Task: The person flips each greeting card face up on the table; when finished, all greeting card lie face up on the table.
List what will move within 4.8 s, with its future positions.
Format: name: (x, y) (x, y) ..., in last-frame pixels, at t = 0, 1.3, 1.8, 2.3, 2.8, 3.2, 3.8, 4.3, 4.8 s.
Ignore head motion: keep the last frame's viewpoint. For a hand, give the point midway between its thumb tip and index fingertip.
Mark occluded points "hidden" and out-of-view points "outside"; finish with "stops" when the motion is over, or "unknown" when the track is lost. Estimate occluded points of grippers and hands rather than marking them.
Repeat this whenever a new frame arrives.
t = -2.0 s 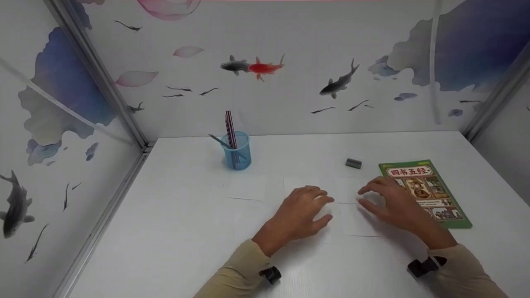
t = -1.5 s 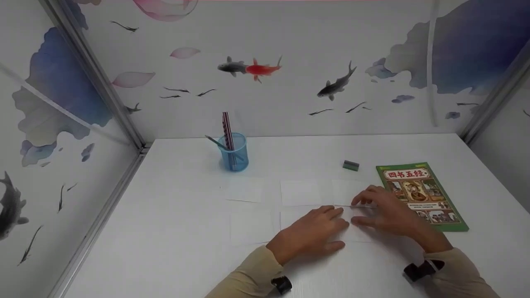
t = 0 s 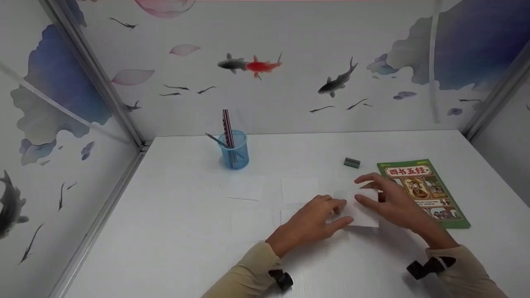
pink carnation greeting card: (357, 209) (346, 199) (349, 225) (359, 224) (362, 223) (360, 221) hidden hidden hidden
left hand: (352, 213) (340, 191) (344, 205) (349, 227) (351, 230) (322, 225) (302, 227) stops
right hand: (356, 190) (354, 191) (346, 195) (360, 213) (361, 215) (352, 212) (312, 225) (315, 226) (318, 222)

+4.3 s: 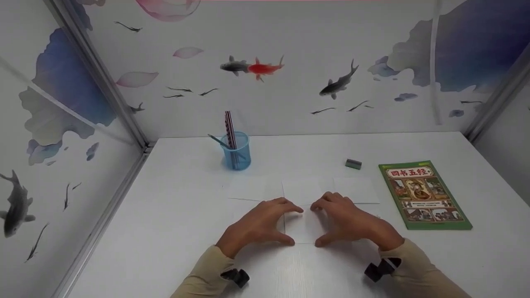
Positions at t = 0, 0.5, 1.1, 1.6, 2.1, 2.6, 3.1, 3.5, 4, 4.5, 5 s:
桃李满天下 calligraphy card: (306, 226) (306, 222) (305, 199) (306, 196) (298, 190) (305, 204) (311, 225) (312, 227) (312, 222) stops
left hand: (303, 227) (304, 228) (312, 202) (305, 199) (300, 195) (300, 195) (303, 219) (300, 224) (297, 220) (269, 225) (262, 224)
right hand: (317, 227) (319, 222) (307, 196) (318, 182) (311, 199) (314, 193) (315, 209) (314, 218) (314, 216) (284, 220) (270, 228)

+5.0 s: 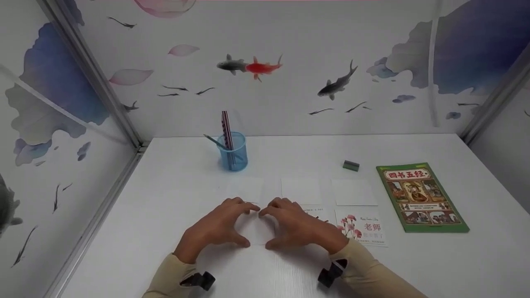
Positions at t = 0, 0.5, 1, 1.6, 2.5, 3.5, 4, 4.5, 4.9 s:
plum blossom greeting card: (254, 228) (256, 229) (259, 226) (257, 202) (256, 213) (252, 227) stops
left hand: (259, 227) (262, 228) (265, 214) (262, 188) (256, 195) (257, 207) (259, 204) (300, 202) (329, 204)
right hand: (267, 231) (267, 230) (271, 219) (265, 194) (272, 195) (264, 230) (267, 224) (316, 199) (350, 188)

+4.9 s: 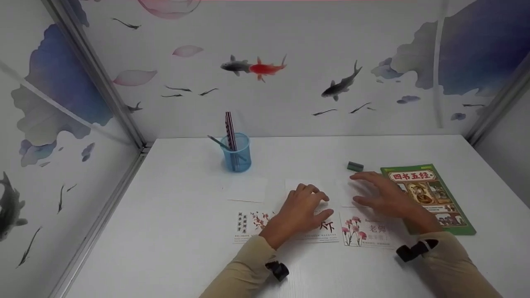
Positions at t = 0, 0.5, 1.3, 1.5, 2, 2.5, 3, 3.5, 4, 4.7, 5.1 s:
老师您辛苦了 calligraphy card: (358, 195) (357, 193) (350, 176) (346, 179) (351, 187) (355, 191) (347, 190) (351, 187) (354, 193) stops
left hand: (333, 205) (353, 211) (358, 190) (355, 186) (349, 188) (345, 187) (340, 186) (348, 202) (349, 207) (323, 199) (300, 195)
right hand: (354, 189) (360, 196) (362, 170) (353, 179) (353, 177) (357, 174) (359, 186) (362, 185) (363, 194) (363, 191) (332, 192)

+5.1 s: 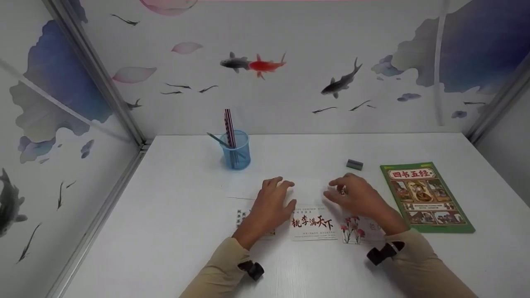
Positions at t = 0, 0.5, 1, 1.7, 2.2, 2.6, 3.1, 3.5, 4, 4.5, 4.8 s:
师恩难忘 calligraphy card: (305, 190) (303, 190) (302, 186) (292, 181) (299, 188) (302, 183) (301, 175) (297, 176) (298, 180) (304, 182) (306, 184)
left hand: (299, 193) (292, 193) (293, 193) (300, 180) (298, 184) (298, 181) (295, 180) (298, 181) (288, 176) (295, 189) (295, 195)
right hand: (331, 190) (321, 198) (318, 182) (298, 196) (307, 184) (312, 178) (315, 176) (314, 175) (317, 176) (323, 179) (325, 181)

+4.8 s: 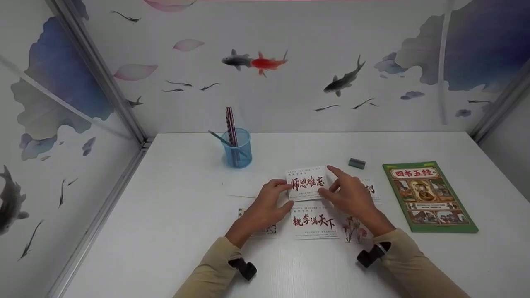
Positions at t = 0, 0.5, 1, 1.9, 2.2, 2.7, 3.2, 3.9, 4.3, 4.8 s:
left hand: (297, 194) (298, 200) (300, 203) (298, 205) (273, 194) (240, 185) (244, 187) (245, 179) (243, 180) (245, 185)
right hand: (327, 180) (323, 188) (322, 190) (320, 187) (303, 189) (269, 195) (262, 197) (262, 198) (262, 197) (258, 184)

